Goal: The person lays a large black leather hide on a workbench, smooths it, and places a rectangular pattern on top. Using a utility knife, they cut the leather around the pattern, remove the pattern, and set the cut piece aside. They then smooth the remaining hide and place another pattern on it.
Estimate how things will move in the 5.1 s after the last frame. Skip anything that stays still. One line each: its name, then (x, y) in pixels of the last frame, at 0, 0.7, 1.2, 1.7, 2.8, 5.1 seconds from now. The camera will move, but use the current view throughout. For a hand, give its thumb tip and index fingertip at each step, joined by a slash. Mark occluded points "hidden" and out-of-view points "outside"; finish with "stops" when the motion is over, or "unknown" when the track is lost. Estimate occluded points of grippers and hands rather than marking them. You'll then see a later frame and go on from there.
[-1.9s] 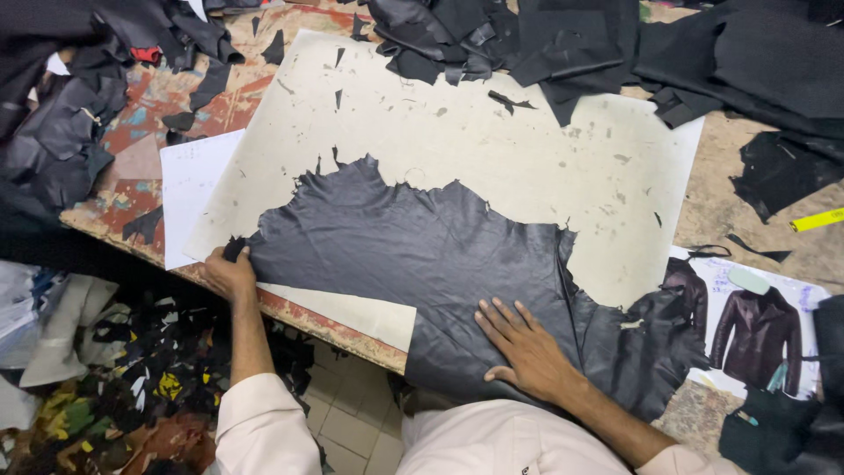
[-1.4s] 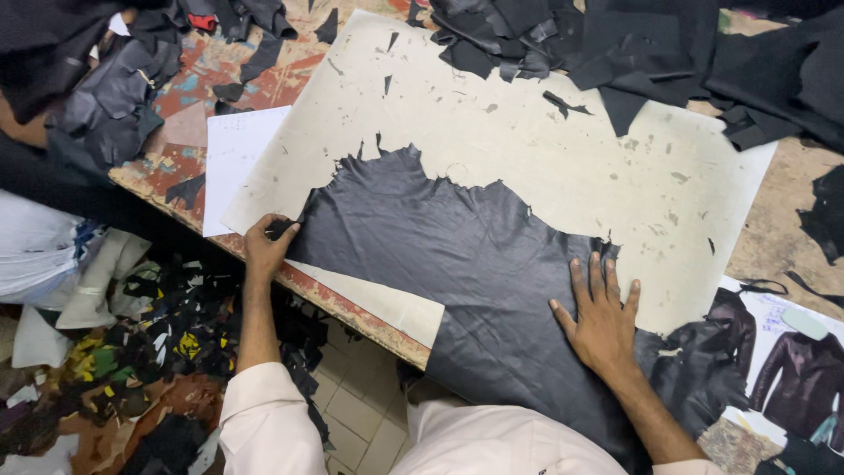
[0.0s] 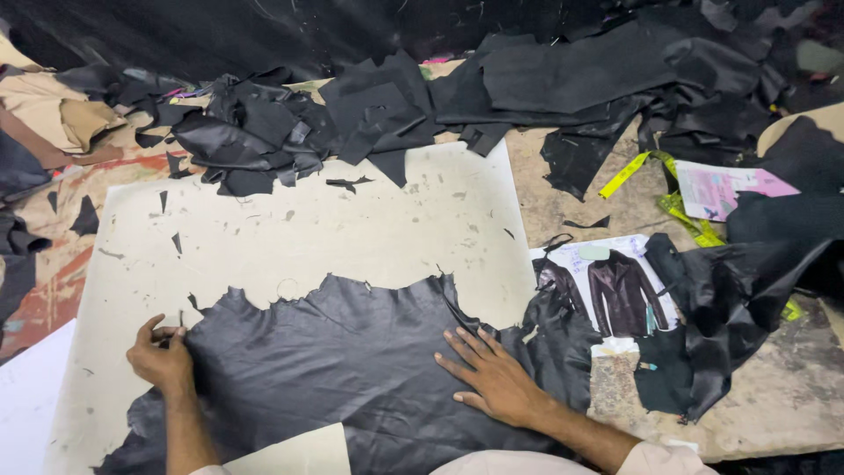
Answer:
large black leather hide: (363, 376) (364, 354) stops
matte black pattern panel: (574, 69) (574, 69) (573, 62) (551, 53) (330, 37) (428, 326)
left hand: (182, 321)/(161, 309) (331, 388)/(371, 352) (393, 373)/(429, 359) (408, 363)/(436, 350) (441, 395)/(454, 368) (273, 189)/(232, 139)
right hand: (456, 402)/(438, 356) (513, 177)/(502, 153) (497, 94)/(501, 88) (555, 43)/(564, 38) (413, 84)/(381, 83) (404, 336)/(400, 313)

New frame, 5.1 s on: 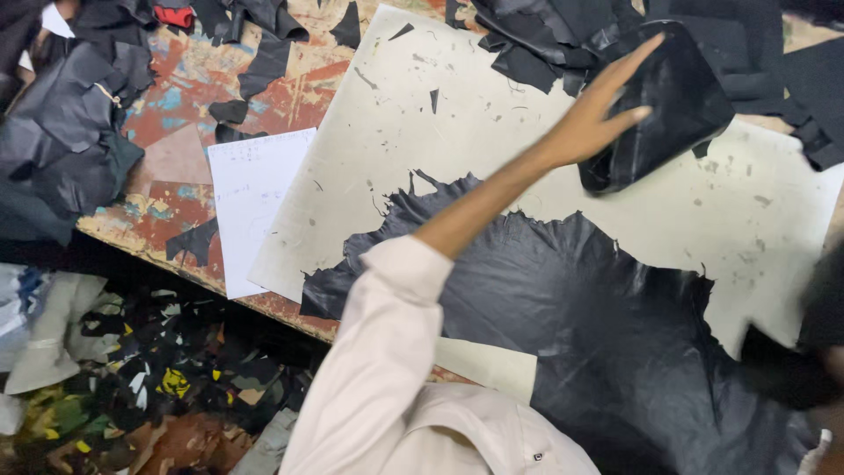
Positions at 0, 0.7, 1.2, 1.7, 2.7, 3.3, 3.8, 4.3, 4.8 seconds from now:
large black leather hide: (567, 310) (641, 423) (651, 415) (653, 433) (584, 416) stops
matte black pattern panel: (778, 356) (570, 290) (555, 271) (556, 282) (535, 258) (538, 265) (538, 259) (526, 243) (528, 252)
folded glossy stitched leather piece: (657, 108) (636, 130) (636, 130) (636, 130) (636, 130) (636, 130) (634, 114) (636, 106) (630, 119)
left hand: (657, 111)/(667, 29) (404, 210)/(388, 192) (412, 201)/(404, 195) (406, 195)/(403, 182) (434, 233)/(434, 218) (453, 247)/(430, 209) (457, 247)/(425, 204) stops
right hand: (782, 363)/(776, 333) (485, 322)/(491, 279) (465, 296)/(470, 250) (499, 329)/(526, 283) (493, 268)/(509, 222) (597, 212)/(626, 192) (587, 187)/(599, 157) (606, 164)/(609, 122) (570, 374)/(606, 331)

